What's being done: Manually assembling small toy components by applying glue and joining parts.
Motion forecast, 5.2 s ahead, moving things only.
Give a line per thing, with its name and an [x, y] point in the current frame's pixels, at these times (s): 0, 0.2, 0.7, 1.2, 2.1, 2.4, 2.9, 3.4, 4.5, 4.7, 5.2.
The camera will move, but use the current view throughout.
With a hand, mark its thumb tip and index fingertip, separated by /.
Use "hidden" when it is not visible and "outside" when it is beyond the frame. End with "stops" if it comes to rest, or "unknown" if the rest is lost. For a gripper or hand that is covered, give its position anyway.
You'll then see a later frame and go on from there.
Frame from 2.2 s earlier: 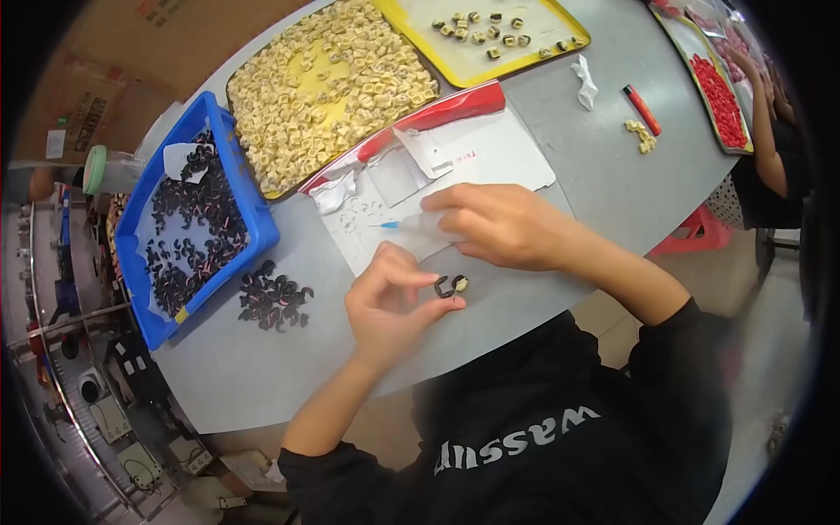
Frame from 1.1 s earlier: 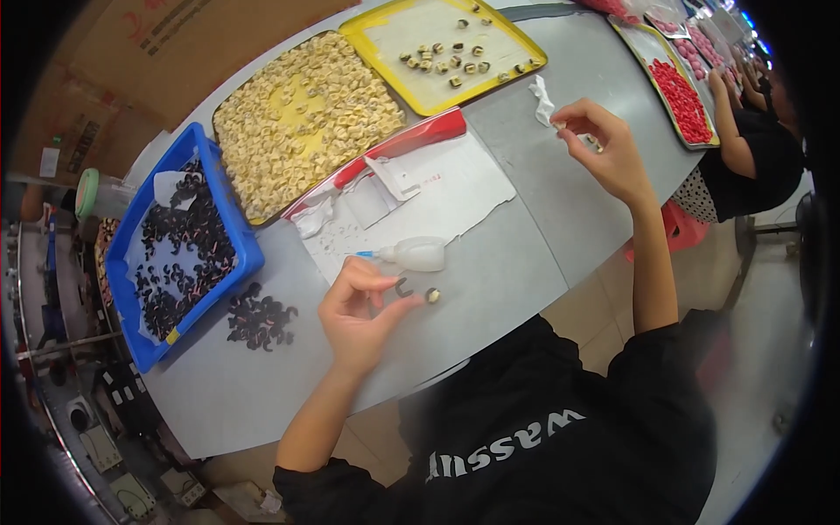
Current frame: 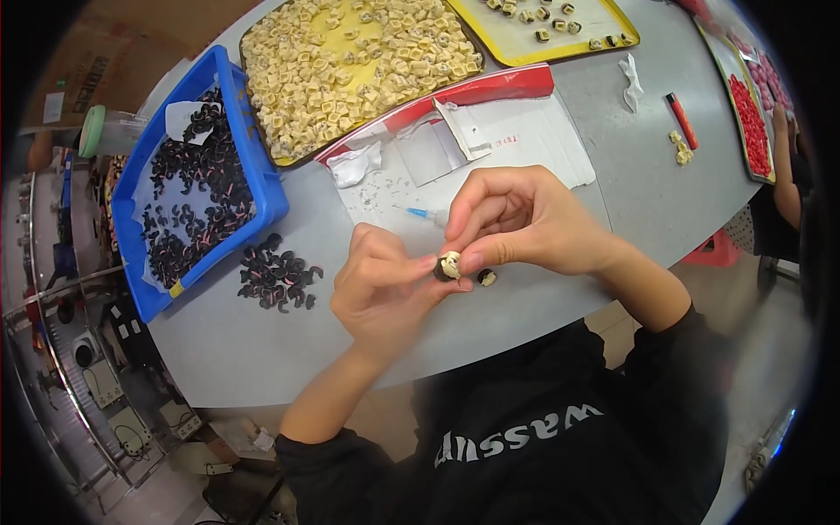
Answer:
black curved toy hair piece: [440, 270] [444, 274] [456, 291] [470, 302] [466, 338] [468, 344] [472, 348] [473, 349] [443, 279] [440, 282] [441, 297]
cream toy head: [451, 265] [455, 272] [463, 291] [473, 308] [474, 337] [475, 343] [477, 349] [477, 350] [448, 276] [445, 280] [447, 295]
left hand: [470, 286]/[430, 266] [468, 285]/[434, 276] [478, 298]/[438, 292] [489, 309]/[453, 293] [480, 326]/[464, 328] [479, 333]/[469, 332] [484, 338]/[469, 339] [489, 342]/[466, 346] [460, 288]/[438, 259] [454, 290]/[438, 262] [448, 308]/[441, 274]
right hand: [468, 267]/[457, 233] [470, 281]/[459, 239] [478, 300]/[488, 218] [489, 320]/[491, 230] [491, 349]/[485, 261] [493, 356]/[487, 264] [494, 360]/[488, 267] [494, 361]/[486, 268] [465, 279]/[460, 248] [463, 280]/[458, 249] [465, 297]/[458, 254]

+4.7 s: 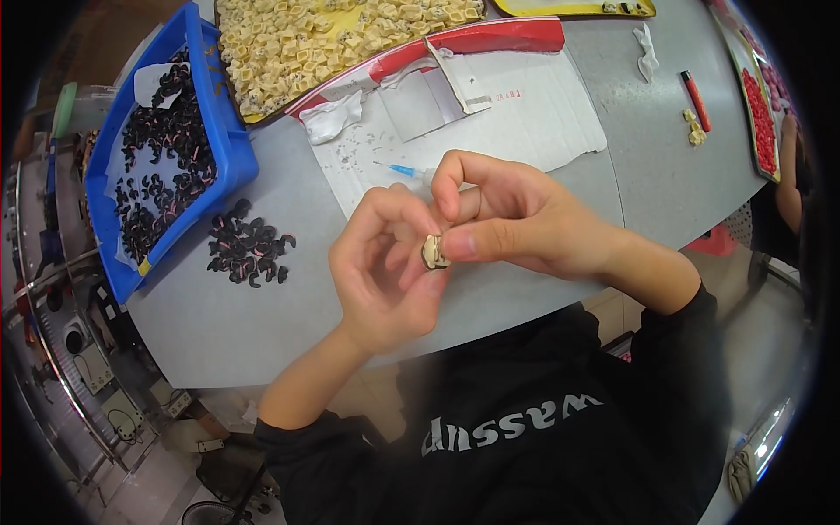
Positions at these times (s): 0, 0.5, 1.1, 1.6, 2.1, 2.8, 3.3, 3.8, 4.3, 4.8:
black curved toy hair piece: [428, 255] [429, 272] [441, 289] [443, 303] [468, 343] [435, 288] [430, 274] stops
cream toy head: [434, 252] [436, 270] [450, 287] [452, 303] [473, 347] [444, 288] [437, 272] [435, 274] [436, 265] [433, 271]
left hand: [445, 264]/[426, 230] [437, 285]/[429, 244] [445, 293]/[442, 259] [453, 303]/[442, 275] [484, 340]/[458, 333] [450, 294]/[435, 258] [439, 282]/[426, 245] [439, 278]/[426, 247] [444, 276]/[428, 240] [437, 276]/[423, 244]
right hand: [457, 253]/[451, 215] [458, 274]/[451, 221] [473, 297]/[458, 224] [475, 317]/[454, 237] [495, 358]/[464, 276] [466, 299]/[462, 227] [459, 277]/[462, 217] stops

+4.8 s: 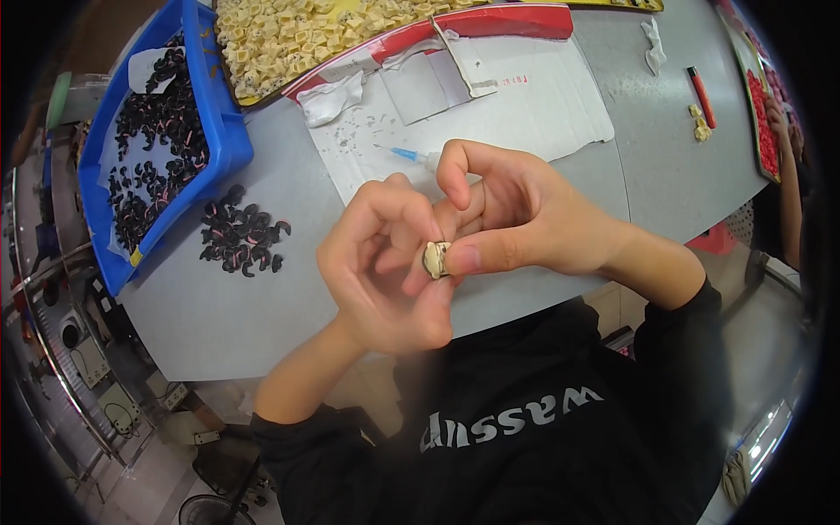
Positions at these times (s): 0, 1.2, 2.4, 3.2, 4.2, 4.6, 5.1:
black curved toy hair piece: [428, 261] [428, 246] [476, 317] [482, 326] stops
cream toy head: [436, 260] [436, 245] [481, 320] [484, 328] stops
left hand: [440, 265]/[425, 232] [445, 262]/[433, 216] [473, 314]/[479, 302] [487, 315]/[482, 311] [503, 338]/[476, 328] [505, 342]/[474, 329] [506, 337]/[474, 323]
right hand: [459, 266]/[466, 205] [459, 256]/[467, 191] [502, 347]/[482, 246] [502, 351]/[487, 255] [505, 354]/[488, 260] [504, 354]/[488, 260] [503, 354]/[491, 252]

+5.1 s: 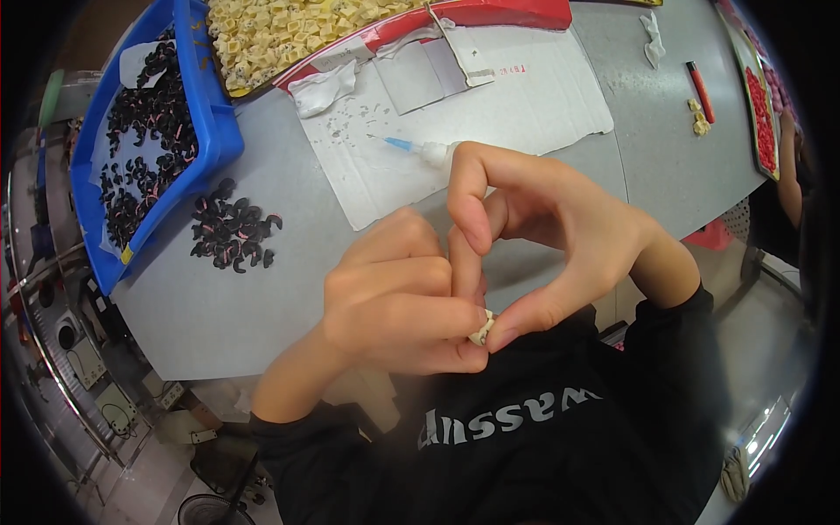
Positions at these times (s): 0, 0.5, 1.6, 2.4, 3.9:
clear glue bottle with blue needle tip: [441, 154] [441, 154] [441, 154] [472, 172] [511, 49]
black curved toy hair piece: [479, 325] [483, 325] [461, 288] [433, 219] [428, 227]
cream toy head: [483, 328] [482, 330] [472, 289] [437, 225] [430, 236]
left hand: [506, 331]/[473, 317] [492, 339]/[467, 320] [462, 281]/[473, 267] [421, 241]/[442, 215] [315, 184]/[324, 147]
right hand: [503, 350]/[491, 242] [504, 353]/[491, 243] [514, 279]/[528, 189] [489, 192]/[495, 150] [543, 57]/[490, 34]

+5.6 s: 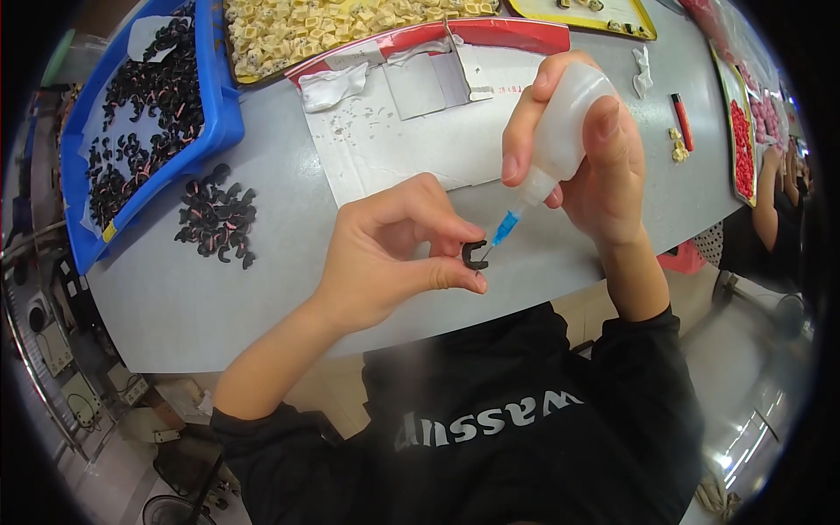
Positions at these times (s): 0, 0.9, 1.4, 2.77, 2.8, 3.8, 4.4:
clear glue bottle with blue needle tip: [563, 127] [559, 131] [565, 129] [596, 86] [598, 79] [497, 158] [497, 158]
black curved toy hair piece: [470, 255] [470, 257] [467, 258] [450, 240] [448, 239] [435, 237] [432, 232]
cream toy head: hidden hidden hidden hidden hidden [683, 146] [633, 115]
left hand: [477, 286]/[474, 241] [478, 292]/[472, 246] [476, 294]/[468, 247] [463, 279]/[451, 229] [462, 278]/[450, 227] [447, 274]/[436, 226] [442, 262]/[435, 222]
right hand: [636, 88]/[534, 88] [626, 101]/[528, 95] [626, 92]/[532, 90] [656, 77]/[579, 50] [651, 75]/[582, 48] [674, 137]/[682, 130] [650, 123]/[641, 107]

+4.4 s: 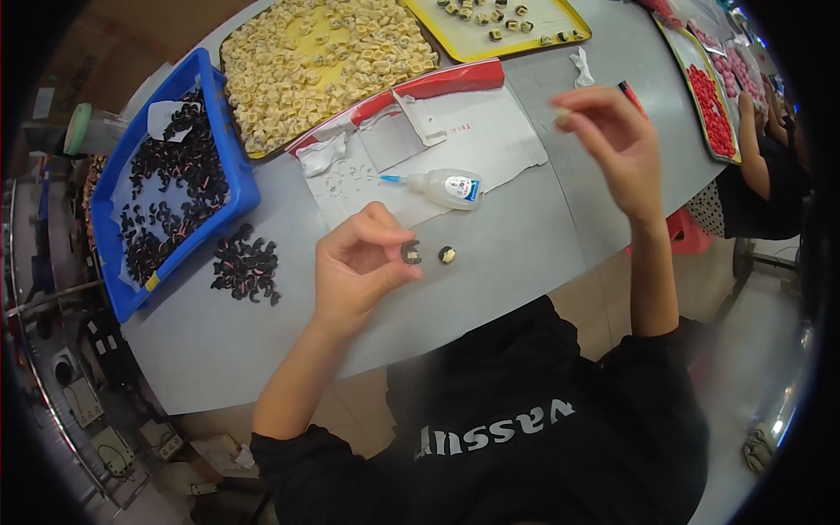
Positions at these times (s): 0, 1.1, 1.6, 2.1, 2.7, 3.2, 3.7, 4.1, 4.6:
black curved toy hair piece: [408, 252] [390, 236] [400, 241] [407, 252] [418, 256] [425, 283] [429, 308] [431, 311] [428, 316]
cream toy head: [563, 118] [408, 224] [408, 236] [416, 250] [421, 260] [430, 287] [435, 309] [436, 312] [433, 318]
left hand: [421, 275]/[408, 244] [413, 259]/[386, 227] [418, 260]/[393, 231] [424, 264]/[401, 239] [432, 270]/[410, 245] [440, 286]/[415, 268] [434, 303]/[422, 294] [448, 311]/[425, 293] [444, 316]/[421, 301]
right hand: [579, 120]/[569, 108] [420, 225]/[412, 189] [418, 237]/[410, 193] [428, 255]/[431, 188] [432, 266]/[435, 192] [445, 298]/[438, 208] [451, 323]/[438, 229] [454, 326]/[438, 230] [452, 328]/[437, 237]

